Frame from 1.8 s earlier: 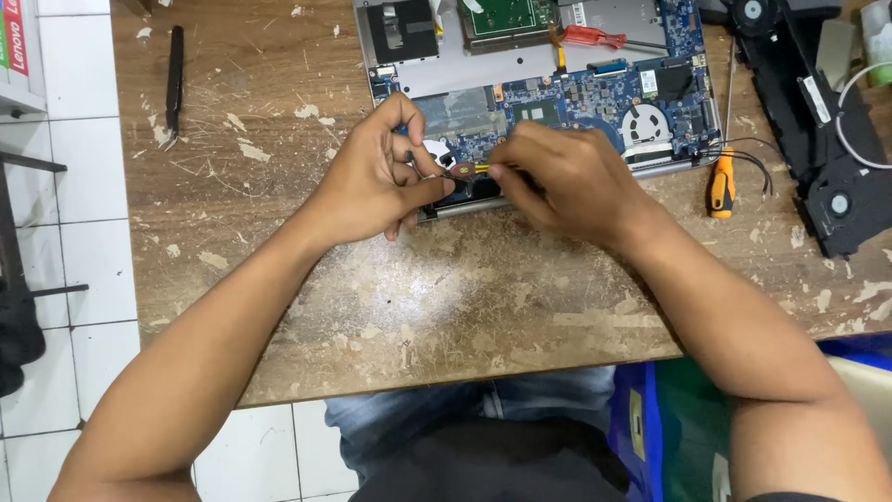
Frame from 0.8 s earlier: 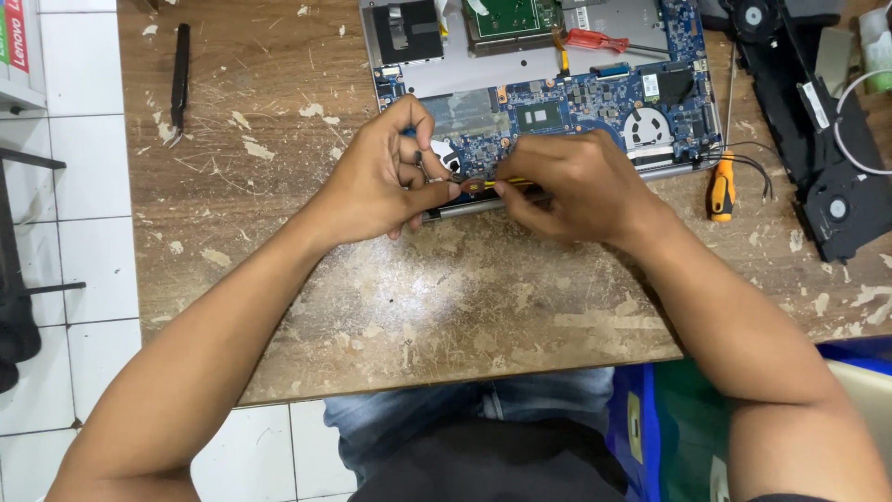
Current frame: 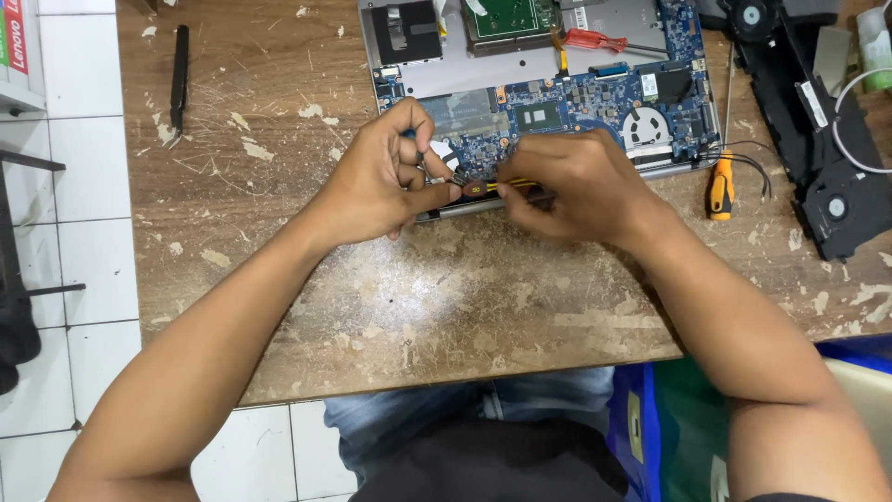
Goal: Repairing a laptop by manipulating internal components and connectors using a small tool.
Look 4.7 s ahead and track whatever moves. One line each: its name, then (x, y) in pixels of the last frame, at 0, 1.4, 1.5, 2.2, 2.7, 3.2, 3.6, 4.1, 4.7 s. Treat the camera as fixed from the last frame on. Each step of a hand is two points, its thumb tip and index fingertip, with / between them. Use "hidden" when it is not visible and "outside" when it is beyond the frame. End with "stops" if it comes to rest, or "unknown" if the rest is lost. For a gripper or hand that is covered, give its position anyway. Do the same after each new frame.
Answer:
yellow and red toothbrush: (507, 184) (503, 188) (514, 192) (516, 195) (510, 195) (491, 159) (514, 188) (480, 184) (503, 190)
right hand: (507, 180)/(502, 192) (495, 188)/(498, 196) (501, 190)/(510, 198) (501, 192)/(510, 200) (495, 193)/(499, 201) (492, 159)/(492, 164) (500, 189)/(507, 194) (486, 184)/(488, 191) (489, 189)/(506, 196)

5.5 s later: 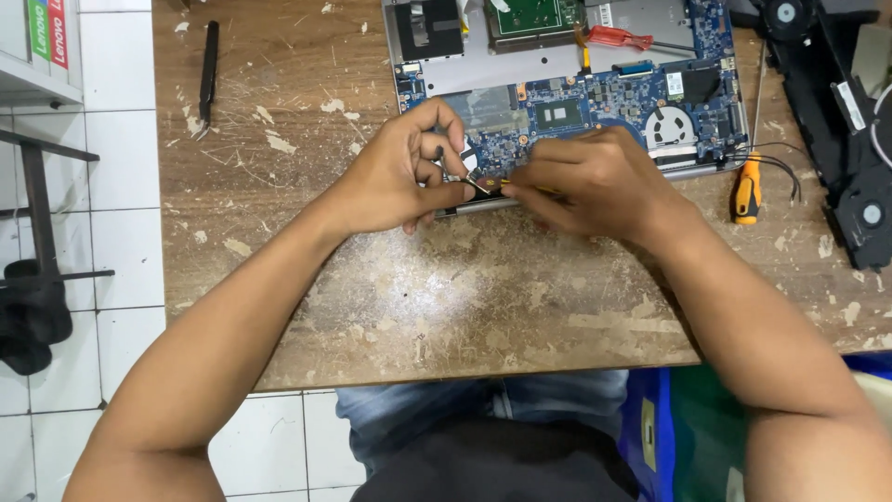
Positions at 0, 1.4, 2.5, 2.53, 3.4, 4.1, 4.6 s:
right hand: (510, 183)/(523, 193) (509, 196)/(518, 205) (500, 196)/(504, 203) (501, 195)/(505, 202) (495, 179)/(499, 188) (501, 191)/(511, 207) (499, 192)/(514, 209)

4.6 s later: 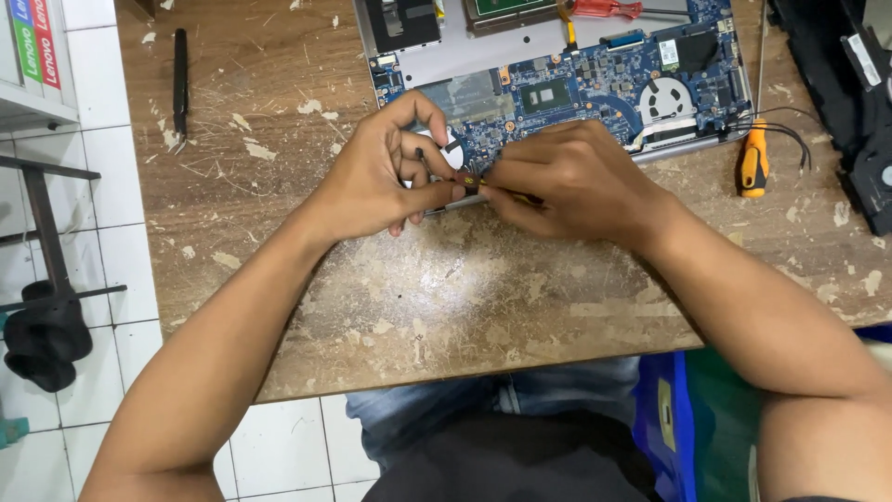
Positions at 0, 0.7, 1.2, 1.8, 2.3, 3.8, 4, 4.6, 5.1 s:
yellow and red toothbrush: (505, 191) (502, 191) (510, 193) (526, 200) (498, 182) (515, 152) (515, 152) (512, 150) (503, 165)
black laptop cable with metal connector: (461, 181) (460, 181) (462, 180) (463, 183) (466, 187) (437, 164) (450, 163) (467, 163) (463, 170)
left hand: (461, 196)/(446, 150) (461, 193)/(446, 150) (460, 194)/(447, 152) (460, 196)/(444, 150) (461, 199)/(448, 159) (435, 177)/(427, 159) (454, 183)/(430, 165) (465, 181)/(440, 161) (458, 189)/(443, 162)
right hand: (486, 184)/(504, 200) (481, 190)/(496, 199) (487, 189)/(517, 206) (499, 193)/(529, 210) (484, 179)/(502, 189) unknown

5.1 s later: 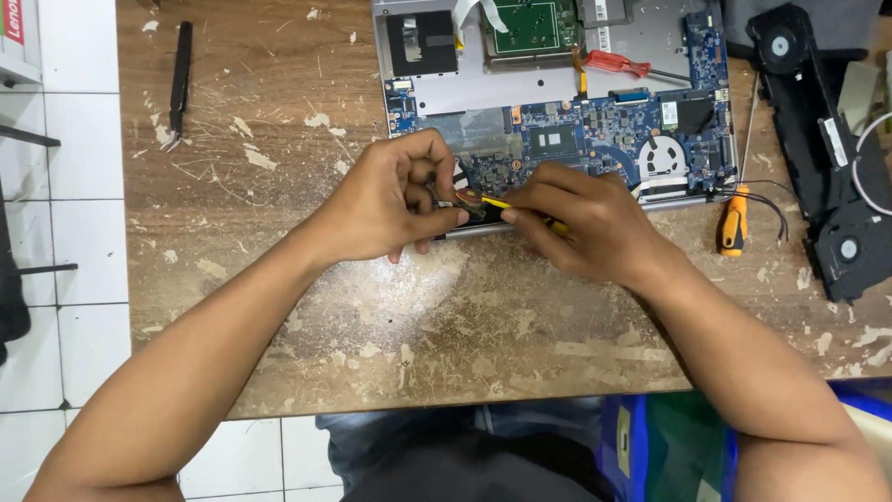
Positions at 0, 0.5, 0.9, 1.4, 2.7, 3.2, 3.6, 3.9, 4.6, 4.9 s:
yellow and red toothbrush: (507, 206) (511, 214) (512, 222) (515, 210) (521, 216) (518, 214) (518, 208) (518, 209) (537, 202) (536, 218)
right hand: (510, 212)/(508, 215) (513, 217)/(520, 227) (513, 224)/(520, 232) (502, 216)/(510, 220) (518, 224)/(520, 221) (517, 219)/(521, 221) (515, 217)/(518, 213) (517, 222)/(521, 221) (526, 210)/(534, 209) (528, 224)/(533, 225)

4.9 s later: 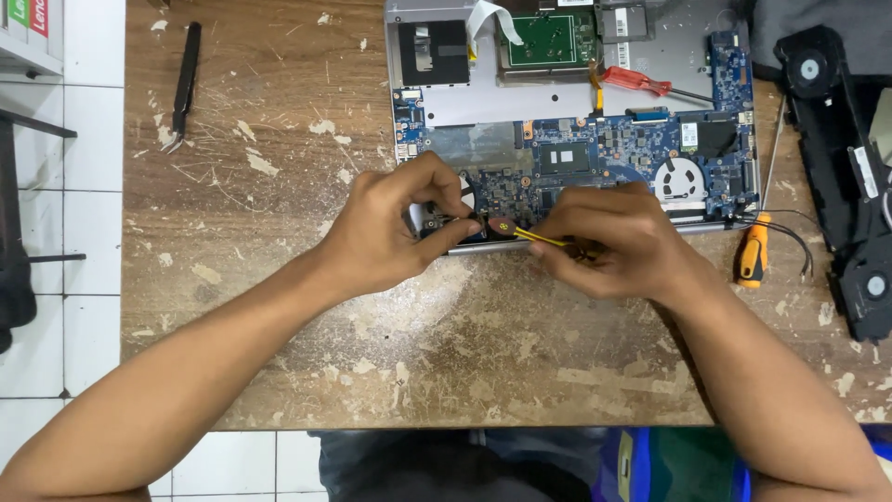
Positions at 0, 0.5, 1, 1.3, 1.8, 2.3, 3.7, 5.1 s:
yellow and red toothbrush: (541, 238) (538, 232) (522, 224) (511, 234) (550, 222) (535, 227) (520, 244) (554, 211)
black laptop cable with metal connector: (477, 218) (476, 215) (475, 220) (468, 224) (475, 226) (482, 235) (476, 246) (478, 247)
left hand: (472, 226)/(459, 203) (472, 226)/(458, 200) (471, 236)/(458, 197) (468, 239)/(458, 192) (472, 240)/(458, 196) (475, 240)/(461, 200) (474, 256)/(473, 197) (471, 245)/(474, 197)
right hand: (532, 244)/(538, 244) (527, 237)/(536, 238) (524, 235)/(529, 237) (518, 245)/(517, 239) (523, 230)/(543, 232) (492, 237)/(491, 228) (478, 243)/(479, 242) (489, 244)/(491, 233)

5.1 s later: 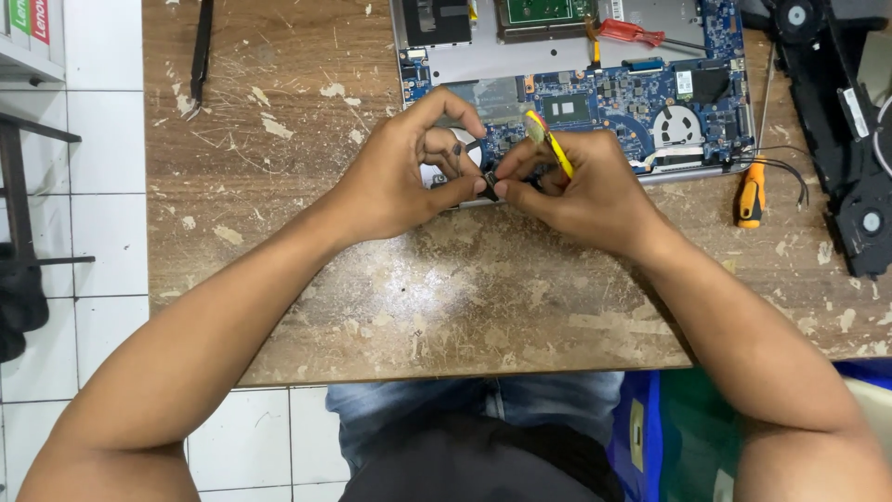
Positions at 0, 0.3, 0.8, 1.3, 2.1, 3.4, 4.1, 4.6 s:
yellow and red toothbrush: (559, 153) (560, 155) (558, 161) (559, 160) (558, 163) (556, 167) (529, 198) (514, 189)
left hand: (482, 189)/(483, 138) (481, 188)/(483, 136) (478, 199)/(480, 126) (478, 196)/(481, 125) (479, 200)/(484, 124) (476, 200)/(482, 99) (481, 195)/(483, 116) (485, 196)/(486, 120)
right hand: (498, 190)/(499, 179) (499, 193)/(499, 182) (497, 186)/(496, 176) (497, 177)/(498, 170) (493, 179)/(494, 170) (494, 179)/(492, 159) (526, 193)/(526, 203) (518, 191)/(514, 200)

